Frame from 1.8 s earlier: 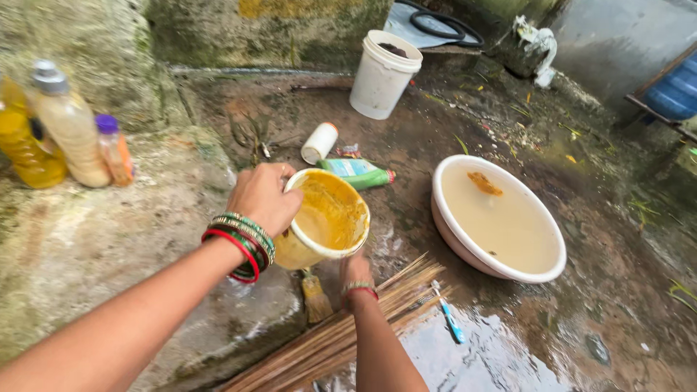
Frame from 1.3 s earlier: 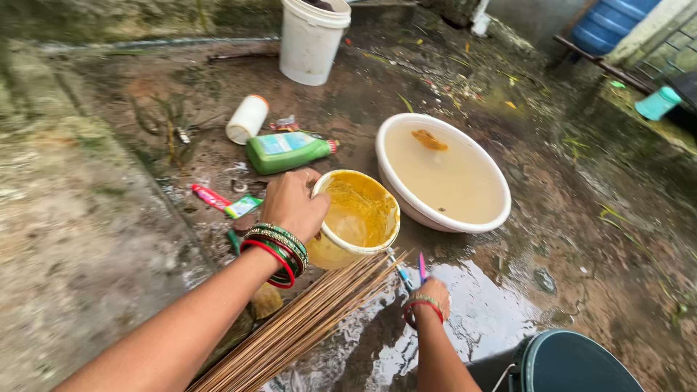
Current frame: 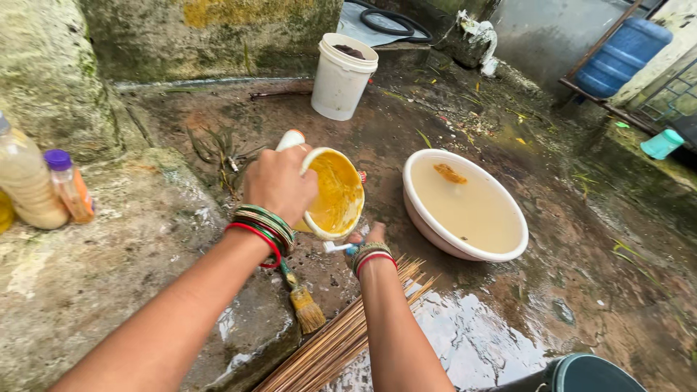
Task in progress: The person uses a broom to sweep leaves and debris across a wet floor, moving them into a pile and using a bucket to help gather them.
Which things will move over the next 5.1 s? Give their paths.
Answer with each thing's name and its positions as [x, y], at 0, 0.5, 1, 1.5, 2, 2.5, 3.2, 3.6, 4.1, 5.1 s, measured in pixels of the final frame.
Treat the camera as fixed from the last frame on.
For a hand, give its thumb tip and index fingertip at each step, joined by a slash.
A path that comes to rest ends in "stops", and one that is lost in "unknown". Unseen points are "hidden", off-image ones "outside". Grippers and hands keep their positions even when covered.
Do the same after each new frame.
cream plastic mug with yellow-stained inside: [327, 196] [282, 184] [182, 170] [208, 186] [273, 201] [286, 195] [207, 160] [217, 158] [227, 155] [279, 183]
pink and blue toothbrush: hidden [323, 213] [180, 256] [88, 237] stops
light blue and white toothbrush: [342, 248] [306, 250] [222, 246] [123, 241] stops
paintbrush with green handle: [301, 299] [301, 299] [301, 299] [283, 295] [310, 263] [310, 270] [97, 263] stops
red toothpaste tube: [249, 225] [249, 225] [249, 225] [249, 225] [249, 225] [249, 225] [249, 225] [255, 228] [254, 224] [286, 257]
green and white sachet: [277, 234] [277, 234] [277, 234] [277, 234] hidden hidden hidden hidden hidden [291, 248]
left hand: [306, 170]/[308, 152] [276, 157]/[274, 154] [133, 148]/[133, 138] [165, 168]/[166, 159] [250, 187]/[255, 164] [280, 174]/[280, 172] [164, 152]/[163, 145] [184, 158]/[179, 150] [194, 158]/[190, 149] [268, 190]/[280, 161]
right hand: [371, 214]/[361, 223] [303, 224]/[300, 223] [187, 224]/[193, 219] [282, 292]/[299, 278] [310, 235]/[316, 246] [305, 241]/[300, 254] [256, 219]/[258, 221] [276, 238]/[274, 231] [273, 225]/[275, 214] [282, 221]/[279, 223]

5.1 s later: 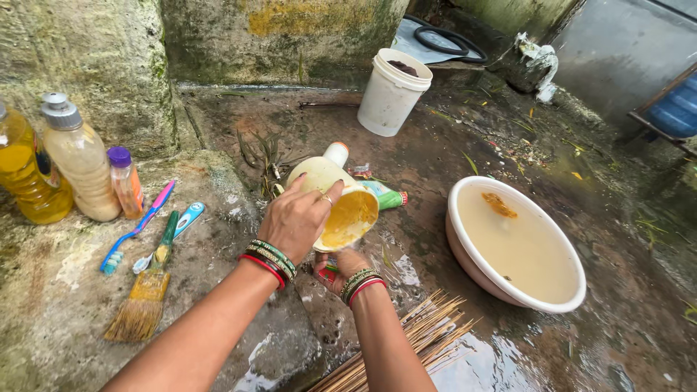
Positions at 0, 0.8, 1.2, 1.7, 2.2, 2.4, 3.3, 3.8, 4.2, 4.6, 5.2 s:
cream plastic mug with yellow-stained inside: [335, 205] [255, 150] [286, 157] [321, 148] [333, 144] [333, 142] [326, 154] [341, 126] [368, 139] [373, 140] [360, 135]
red toothpaste tube: [326, 278] [220, 257] stops
green and white sachet: [332, 269] [202, 266] stops
green bottle with red and white cap: [382, 196] [382, 196] [382, 196] [370, 196] [357, 204] [353, 217] [342, 240] [359, 216] [352, 224] [345, 229] [351, 218]
left hand: [323, 210]/[340, 181] [222, 130]/[217, 125] [266, 154]/[251, 146] [303, 143]/[290, 133] [316, 143]/[307, 134] [315, 141]/[305, 131] [305, 153]/[294, 140] [319, 124]/[313, 108] [358, 140]/[358, 110] [368, 154]/[384, 126] [356, 148]/[368, 122]
right hand: [325, 236]/[322, 238] [256, 236]/[254, 227] [339, 254]/[348, 255] [344, 199]/[364, 192] [355, 193]/[386, 194] [351, 205]/[385, 213] [335, 226]/[344, 236] [348, 212]/[383, 201] [373, 185]/[374, 190] [362, 186]/[369, 183] [337, 206]/[351, 194]

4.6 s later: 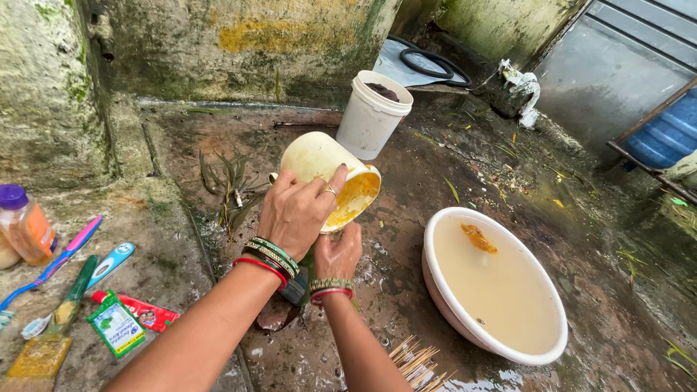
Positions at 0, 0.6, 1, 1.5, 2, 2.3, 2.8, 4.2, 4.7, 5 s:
cream plastic mug with yellow-stained inside: [330, 180] [314, 174] [234, 129] [48, 16] outside [197, 82] [232, 137] [271, 168] [245, 170] [245, 192]
green bottle with red and white cap: [302, 274] [310, 261] [287, 229] [148, 146] [121, 159] [104, 168] stops
small brown stone: [272, 317] [272, 317] [272, 317] [272, 317] [272, 317] [272, 317] [272, 317] [290, 306] [284, 291] [279, 279]
left hand: [324, 195]/[343, 164] [310, 188]/[324, 159] [193, 122]/[190, 113] outside [16, 32]/outside [154, 92]/[138, 67] [205, 143]/[194, 127] [246, 173]/[237, 158] [210, 170]/[210, 152] [237, 198]/[234, 166]
right hand: [324, 225]/[333, 220] [294, 247]/[313, 232] [295, 192]/[322, 193] [116, 139]/[176, 143] [193, 177]/[175, 181] [243, 230]/[243, 231] [276, 271]/[281, 262] [294, 295]/[297, 281] [293, 286]/[294, 288] [283, 251]/[279, 258]

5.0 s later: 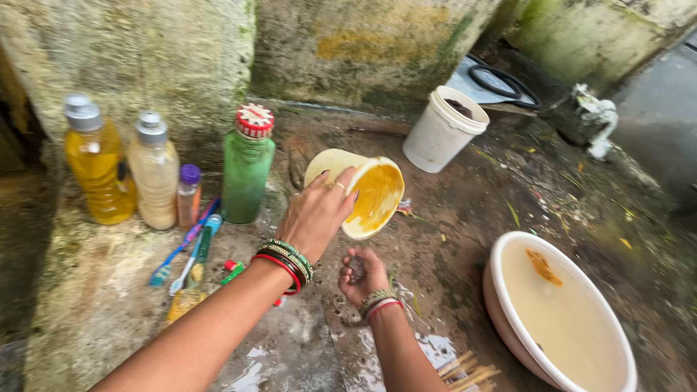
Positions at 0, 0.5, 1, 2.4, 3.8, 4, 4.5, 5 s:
cream plastic mug with yellow-stained inside: [356, 193] [389, 201] [370, 183] [365, 165] [551, 298] [548, 303] [553, 271] [472, 256]
white jar with orange lid: hidden hidden hidden [371, 222] [403, 279] [403, 270] [403, 265] [413, 271]
small brown stone: [355, 270] [355, 268] hidden [248, 253] stops
left hand: [350, 197]/[350, 170] [365, 237]/[400, 222] [354, 174]/[356, 149] [347, 181]/[327, 164] [471, 284]/[470, 264] [446, 276]/[445, 263] [415, 281]/[406, 240] [413, 289]/[409, 250]
right hand: [357, 245]/[353, 251] [358, 244]/[351, 246] [278, 274]/[281, 255] [358, 229]/[385, 221] [544, 318]/[547, 309] [534, 314]/[534, 311] [531, 279]/[549, 288] [469, 286]/[478, 283]

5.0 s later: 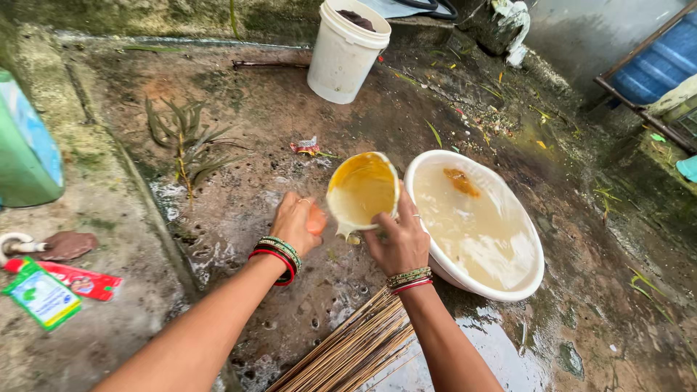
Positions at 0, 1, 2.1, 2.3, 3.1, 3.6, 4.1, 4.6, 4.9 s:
cream plastic mug with yellow-stained inside: [363, 193] [290, 286] [290, 286] [303, 276] [323, 278] [294, 302] outside outside outside
white jar with orange lid: [313, 222] [200, 193] [94, 236] stops
stick broom: [343, 348] [343, 348] [343, 348] [343, 348] [343, 348] [343, 348] [343, 348] outside outside
left hand: [319, 242]/[310, 199] [223, 145]/[218, 122] [268, 243]/[271, 217] [307, 254]/[308, 226] [246, 314]/[253, 286] [231, 344]/[228, 292] outside/[143, 358] outside outside
right hand: [369, 228]/[378, 222] [177, 250]/[237, 192] [280, 274]/[288, 261] [324, 300]/[341, 272] [321, 262]/[301, 272] [309, 282]/[287, 294] [241, 362]/[223, 388] outside outside

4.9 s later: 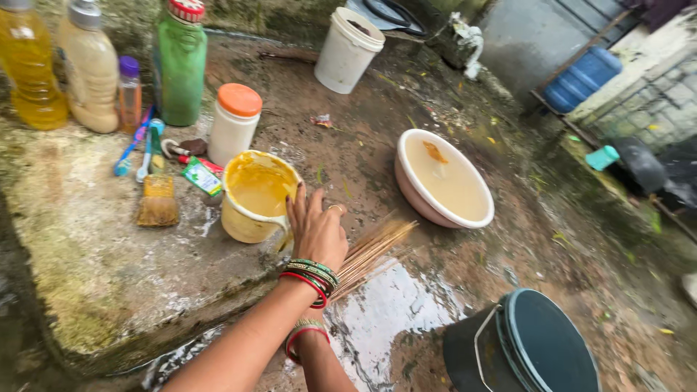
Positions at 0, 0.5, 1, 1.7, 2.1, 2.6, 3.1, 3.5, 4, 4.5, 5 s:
stick broom: [338, 278] [393, 351] [408, 373] outside outside outside outside outside outside outside outside
left hand: [337, 229]/[343, 210] [430, 292]/[431, 277] [398, 317]/[397, 297] [308, 369]/[306, 360] outside outside outside outside outside outside outside
right hand: [306, 284]/[298, 286] [397, 361]/[387, 363] [427, 367]/[405, 361] outside outside outside outside outside outside outside outside

